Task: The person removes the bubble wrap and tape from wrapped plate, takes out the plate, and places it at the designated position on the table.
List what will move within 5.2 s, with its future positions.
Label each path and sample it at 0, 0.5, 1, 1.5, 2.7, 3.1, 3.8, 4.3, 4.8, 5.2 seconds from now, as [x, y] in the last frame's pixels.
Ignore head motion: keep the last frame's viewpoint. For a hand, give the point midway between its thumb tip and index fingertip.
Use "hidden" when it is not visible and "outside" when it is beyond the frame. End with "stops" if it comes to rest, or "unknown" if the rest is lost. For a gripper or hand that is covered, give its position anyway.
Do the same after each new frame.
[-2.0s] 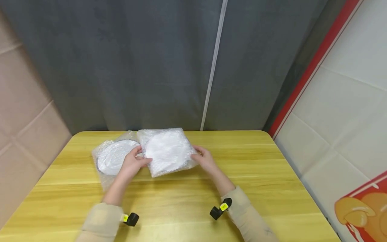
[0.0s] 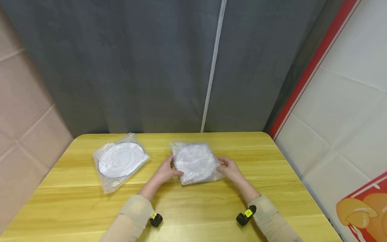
left hand: [178, 165] [179, 165] [179, 165] [178, 165] [190, 166] [186, 163] [172, 159] [163, 154] [158, 156] [160, 162]
right hand: [217, 164] [213, 159] [210, 160] [212, 162] [208, 161] [211, 162] [218, 159] [224, 158] [227, 159] [229, 158]

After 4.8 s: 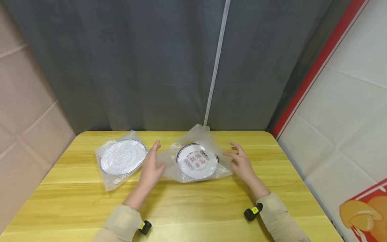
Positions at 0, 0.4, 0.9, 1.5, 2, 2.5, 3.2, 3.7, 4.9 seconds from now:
clear bubble wrap sheet: [197, 159] [197, 158] [197, 159] [197, 160] [197, 162] [196, 170] stops
left hand: [160, 154] [161, 160] [162, 174] [166, 179] [165, 187] [166, 180] [169, 180] stops
right hand: [229, 158] [231, 157] [231, 159] [228, 165] [226, 171] [225, 175] [220, 167] [219, 162] [217, 163]

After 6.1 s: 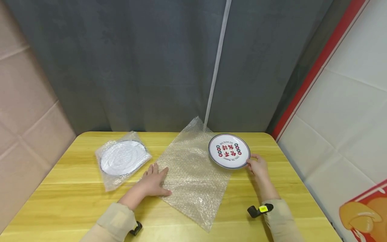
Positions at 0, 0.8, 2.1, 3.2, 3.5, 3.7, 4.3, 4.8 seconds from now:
white plate with red characters: [229, 151] [255, 152] [264, 157] stops
right hand: [249, 159] [274, 164] [283, 171] [277, 160] [261, 152] [248, 150] [205, 149] [178, 156]

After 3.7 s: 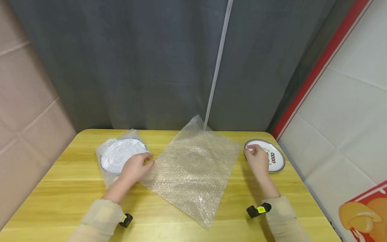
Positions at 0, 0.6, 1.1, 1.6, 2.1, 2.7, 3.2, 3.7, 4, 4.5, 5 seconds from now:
left hand: [152, 159] [133, 155] [115, 152] [102, 151] [95, 148] [88, 149] [89, 152] [90, 153] [92, 154] [94, 156] [95, 157]
right hand: [248, 149] [205, 148] [178, 154] [165, 153] [156, 151] [152, 151] [147, 151] [145, 151] [145, 152] [146, 153] [146, 155]

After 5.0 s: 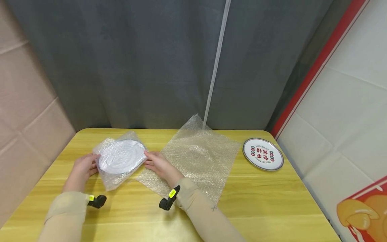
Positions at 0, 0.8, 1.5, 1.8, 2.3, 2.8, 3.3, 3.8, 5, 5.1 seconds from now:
bubble-wrapped white plate: [122, 157] [126, 156] [136, 155] [139, 155] [144, 156] [153, 155] [161, 155] [169, 156] [186, 158] [187, 158]
left hand: [93, 156] [99, 154] [108, 152] [111, 152] [117, 154] [124, 153] [133, 154] [141, 155] [160, 156] [160, 156]
right hand: [145, 154] [150, 154] [160, 152] [163, 152] [169, 153] [177, 152] [185, 151] [193, 151] [210, 154] [211, 154]

